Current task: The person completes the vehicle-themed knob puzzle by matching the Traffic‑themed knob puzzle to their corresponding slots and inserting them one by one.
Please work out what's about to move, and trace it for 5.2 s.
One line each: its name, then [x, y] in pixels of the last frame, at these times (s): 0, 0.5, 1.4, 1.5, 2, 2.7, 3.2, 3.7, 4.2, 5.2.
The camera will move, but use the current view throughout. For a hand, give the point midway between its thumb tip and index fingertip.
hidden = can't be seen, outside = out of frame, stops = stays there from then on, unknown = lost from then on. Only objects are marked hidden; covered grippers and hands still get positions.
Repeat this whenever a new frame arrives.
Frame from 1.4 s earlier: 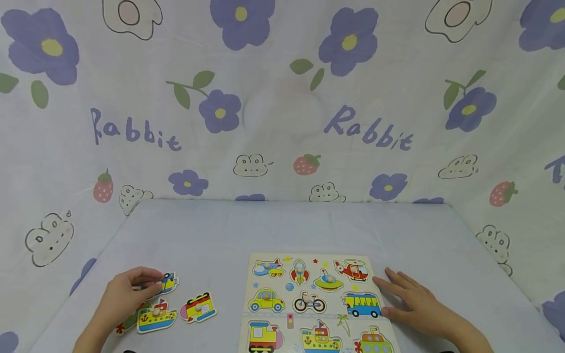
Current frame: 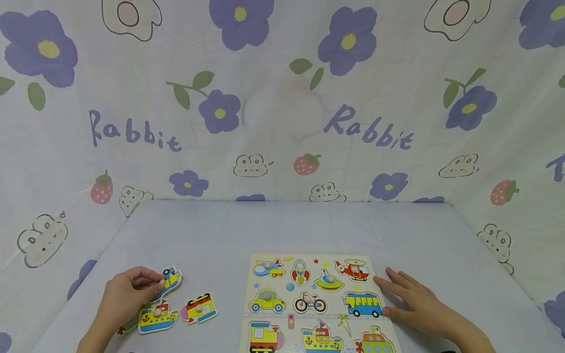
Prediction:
blue and yellow bus puzzle piece: [164, 284] [163, 283] [189, 282] [198, 281] [254, 277] [319, 307] [345, 316] [349, 315] [361, 306] [366, 305]
left hand: [181, 271] [180, 269] [203, 268] [210, 268] [260, 265] [320, 287] [343, 297] [347, 296] [354, 288] [362, 287]

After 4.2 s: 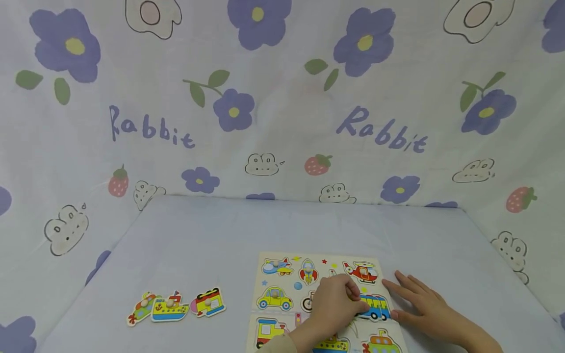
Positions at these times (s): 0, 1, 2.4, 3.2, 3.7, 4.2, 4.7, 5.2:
yellow and pink train puzzle piece: [209, 303] [209, 303] [210, 302] [210, 302] [210, 303] [208, 304] [219, 305] [247, 312]
left hand: [362, 289] [370, 288] [223, 289] [222, 290] [221, 291] [221, 287] [232, 286] [258, 294]

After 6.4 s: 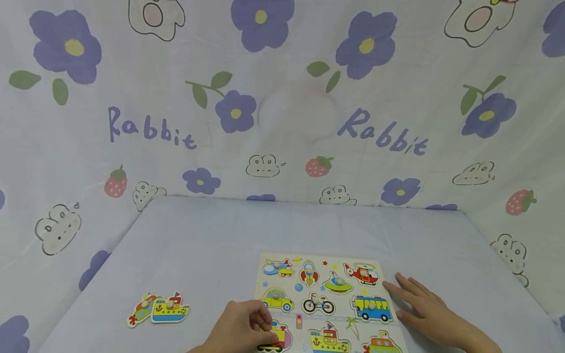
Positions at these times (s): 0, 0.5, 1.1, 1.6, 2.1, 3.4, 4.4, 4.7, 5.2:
yellow and blue ship puzzle piece: [169, 310] [169, 310] [169, 310] [169, 310] [171, 310] [172, 308] [236, 309] [266, 317] [302, 332]
left hand: [281, 317] [280, 317] [221, 291] [185, 283] [187, 288] [190, 289] [248, 288] [275, 296] [309, 311]

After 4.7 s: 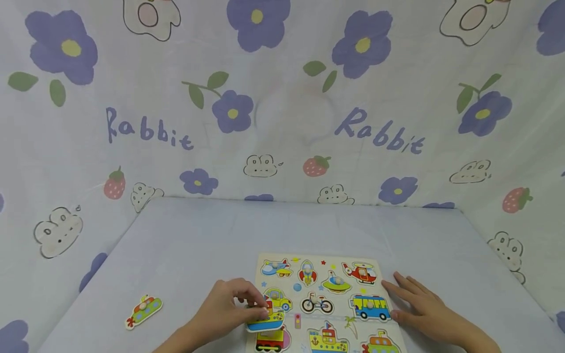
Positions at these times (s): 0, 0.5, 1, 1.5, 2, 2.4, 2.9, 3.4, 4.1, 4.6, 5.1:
yellow and blue ship puzzle piece: [265, 318] [301, 331] [323, 340] stops
green submarine puzzle piece: [144, 312] [144, 312] [144, 312] [144, 312] [144, 312] [144, 312] [144, 312] [144, 312] [145, 311] [151, 307] [171, 299]
left hand: [274, 297] [307, 310] [327, 319] [334, 325] [331, 322] [256, 284] [169, 271] [163, 285] [165, 292] [172, 289] [190, 283]

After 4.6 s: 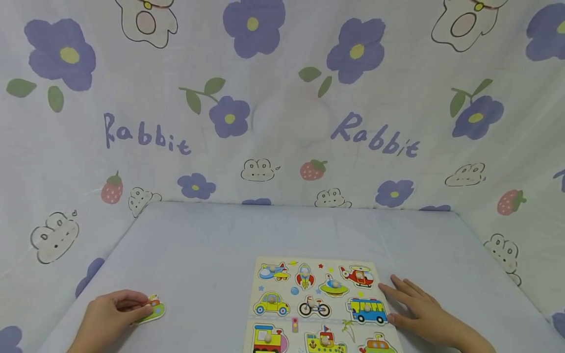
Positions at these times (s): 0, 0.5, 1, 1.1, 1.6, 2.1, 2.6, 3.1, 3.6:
green submarine puzzle piece: [147, 312] [168, 304] [209, 300] [224, 302] [298, 313] [358, 342] [379, 346] stops
left hand: [169, 293] [187, 287] [225, 286] [240, 287] [305, 299] [359, 320] [376, 327] [380, 329] [367, 325]

